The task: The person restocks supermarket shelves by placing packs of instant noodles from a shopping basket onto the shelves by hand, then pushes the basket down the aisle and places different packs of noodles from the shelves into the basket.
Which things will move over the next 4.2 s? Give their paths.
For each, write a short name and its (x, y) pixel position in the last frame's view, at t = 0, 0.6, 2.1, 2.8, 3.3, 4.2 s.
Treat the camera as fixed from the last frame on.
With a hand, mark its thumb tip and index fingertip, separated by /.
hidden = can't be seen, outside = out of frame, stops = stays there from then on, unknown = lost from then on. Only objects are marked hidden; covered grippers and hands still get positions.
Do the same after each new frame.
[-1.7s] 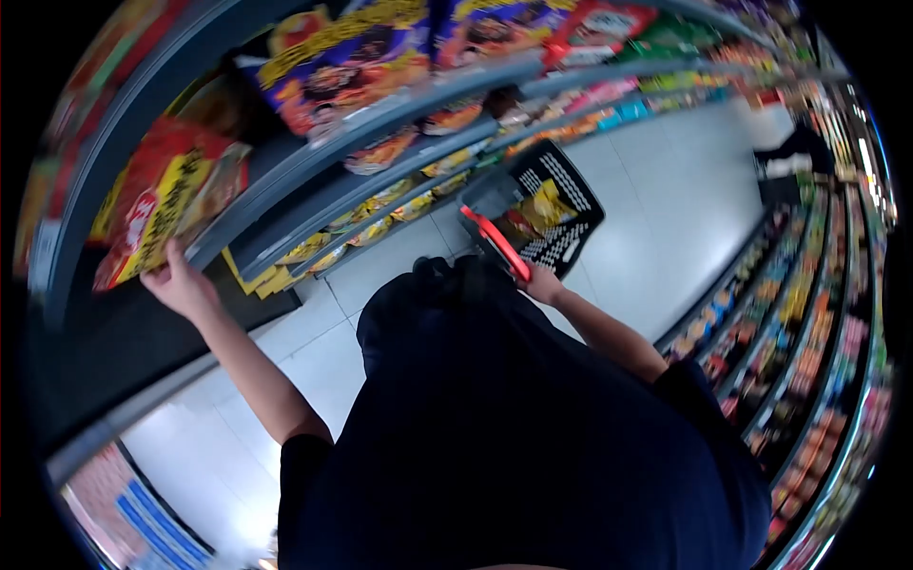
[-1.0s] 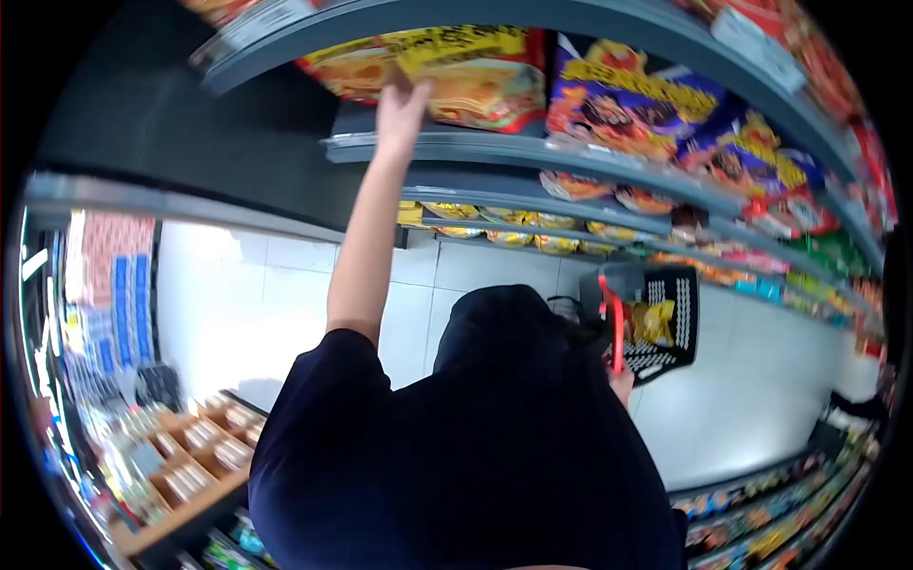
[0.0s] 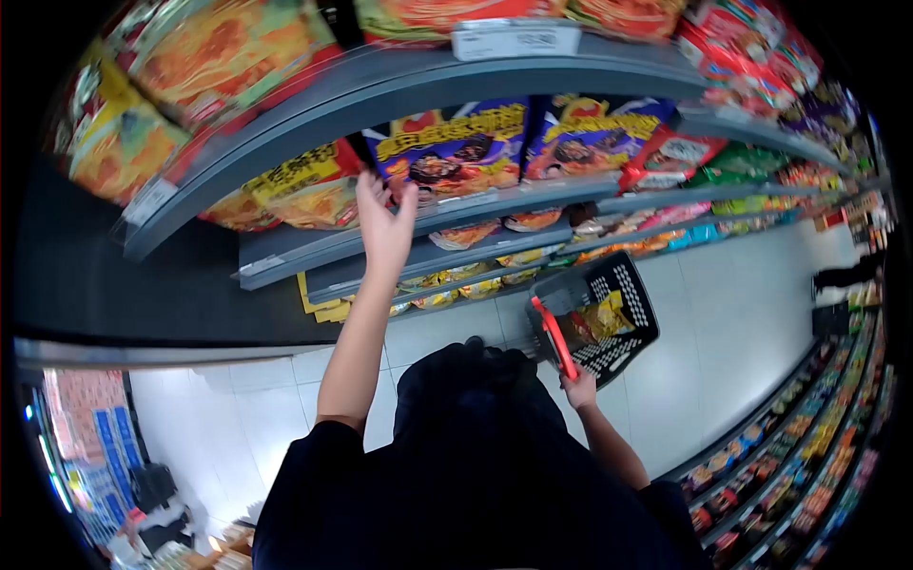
black shopping basket with red handle: (596, 319) (632, 329) (593, 317) (591, 294) (594, 306) (614, 310)
blue-violet noodle pack with yellow lettering: (449, 150) (464, 259) (573, 321) stops
purple noodle pack: (464, 234) (464, 234) (464, 234) (464, 234) (465, 262) (605, 316)
left hand: (412, 187)/(374, 170) (380, 259)/(364, 239) (569, 350)/(568, 347) (492, 270)/(484, 265) (460, 268)/(453, 254) (581, 342)/(583, 336)
right hand: (564, 376)/(563, 367) (558, 377)/(580, 356) (583, 337)/(583, 339) (573, 331)/(563, 329) (561, 354)/(552, 348) (619, 327)/(619, 324)

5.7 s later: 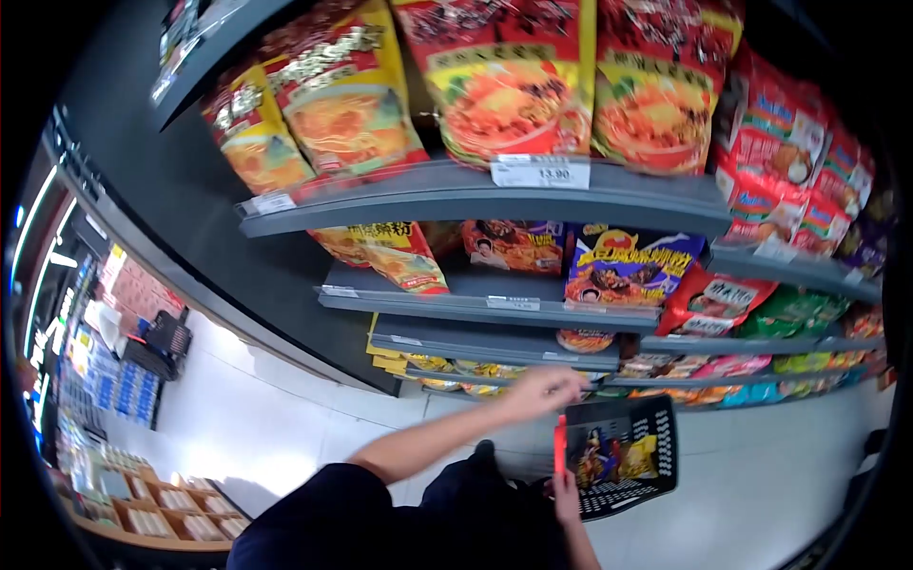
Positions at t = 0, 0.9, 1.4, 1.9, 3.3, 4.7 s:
black shopping basket with red handle: (616, 456) (532, 491) (532, 491) (629, 442) (628, 448) (636, 434)
dark red and yellow noodle pack with red bowl picture: (499, 78) (569, 182) (617, 404) (675, 469) (627, 450) (640, 447)
left hand: (572, 391)/(581, 387) (499, 197)/(469, 152) (533, 434)/(549, 373) (552, 472)/(564, 467) (585, 461)/(587, 463) (592, 462)/(598, 460)
right hand: (557, 475)/(555, 471) (588, 436)/(630, 404) (604, 452)/(645, 423) (661, 487)/(672, 489) (597, 465)/(609, 463) (587, 479)/(595, 468)

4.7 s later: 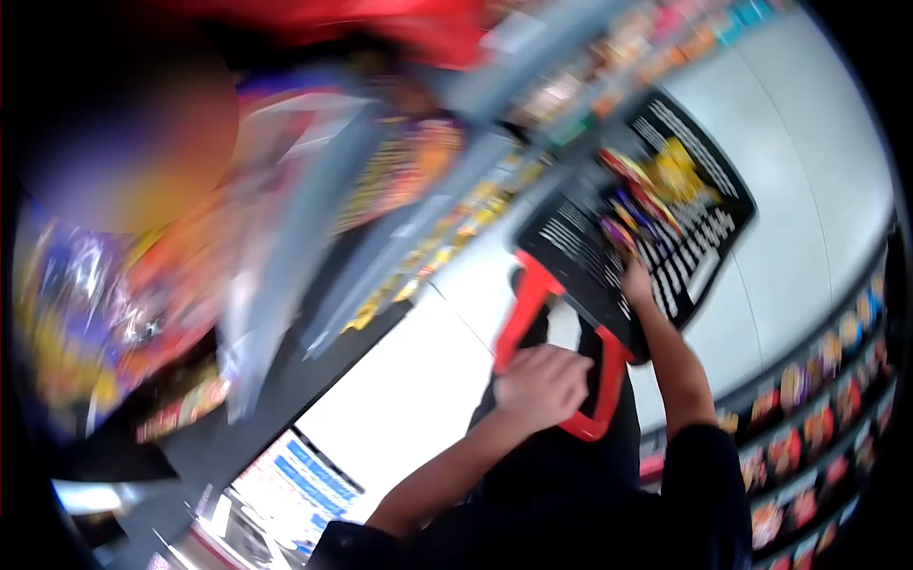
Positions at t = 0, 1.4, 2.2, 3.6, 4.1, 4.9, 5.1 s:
black shopping basket with red handle: (635, 228) (574, 436) (668, 315) (691, 250) (766, 266) (836, 174) (841, 139)
yellow-edged red noodle pack: hidden outside (748, 298) (717, 102) stops
left hand: (577, 374)/(585, 367) outside/(185, 568) (551, 415)/(564, 384) (611, 340)/(579, 341) (643, 361)/(652, 301) (759, 227)/(741, 203) (788, 189)/(770, 169)
right hand: (628, 270)/(627, 247) (462, 408)/(454, 391) (732, 394)/(747, 373) (603, 395)/(616, 392) (649, 365)/(658, 351) (764, 268)/(771, 256) (796, 236)/(800, 227)

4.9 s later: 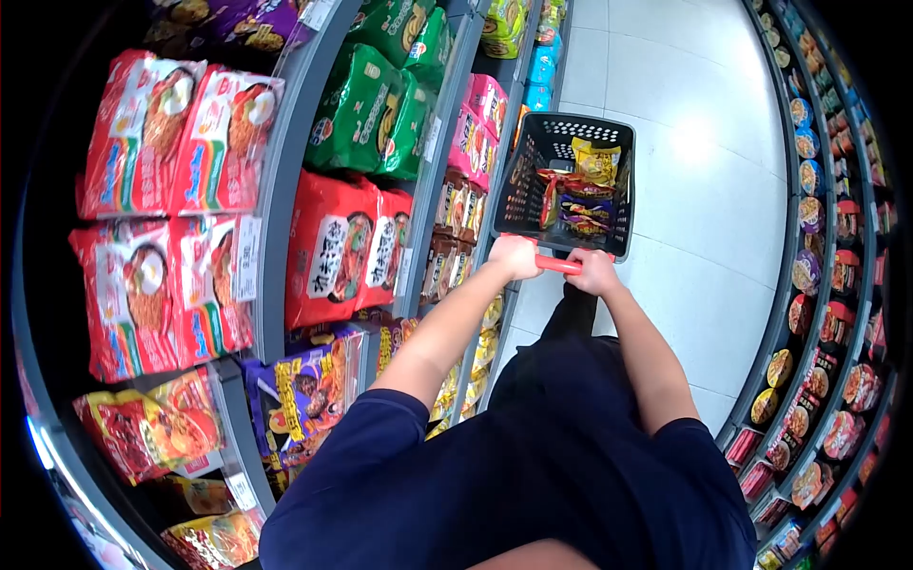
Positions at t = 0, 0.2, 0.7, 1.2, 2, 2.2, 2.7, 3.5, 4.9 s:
black shopping basket with red handle: (568, 185) (564, 156) (549, 130) (571, 139) (601, 142) (593, 146) (572, 152) (564, 157) (558, 162)
left hand: (538, 267)/(528, 264) (543, 233)/(534, 231) (541, 209)/(537, 209) (575, 213)/(562, 196) (632, 231)/(613, 209) (627, 232)/(614, 208) (433, 275)/(409, 267) (329, 273)/(324, 306) (353, 278)/(324, 310)
right hand: (568, 276)/(572, 265) (573, 243)/(577, 234) (583, 223)/(584, 220) (598, 230)/(589, 226) (641, 238)/(627, 234) (636, 238)/(624, 237) (621, 229)/(602, 223) (621, 225)/(607, 216) (610, 224)/(604, 216)

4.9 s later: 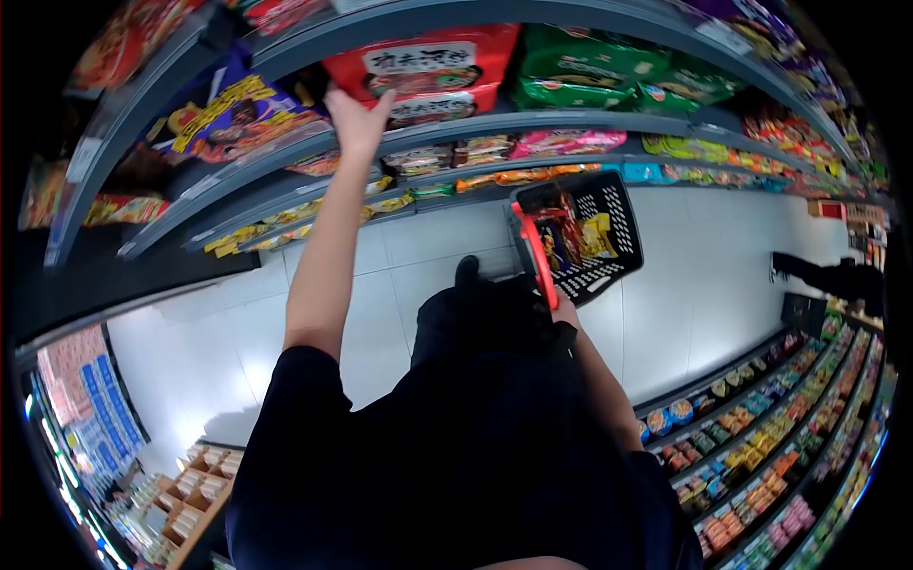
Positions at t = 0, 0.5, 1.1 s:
black shopping basket with red handle: (576, 237) (607, 244) (658, 273)
left hand: (394, 93)/(340, 76) (465, 213)/(458, 197) (618, 329)/(624, 324)
right hand: (540, 302)/(544, 293) (576, 320)/(580, 312) (651, 344)/(653, 337)

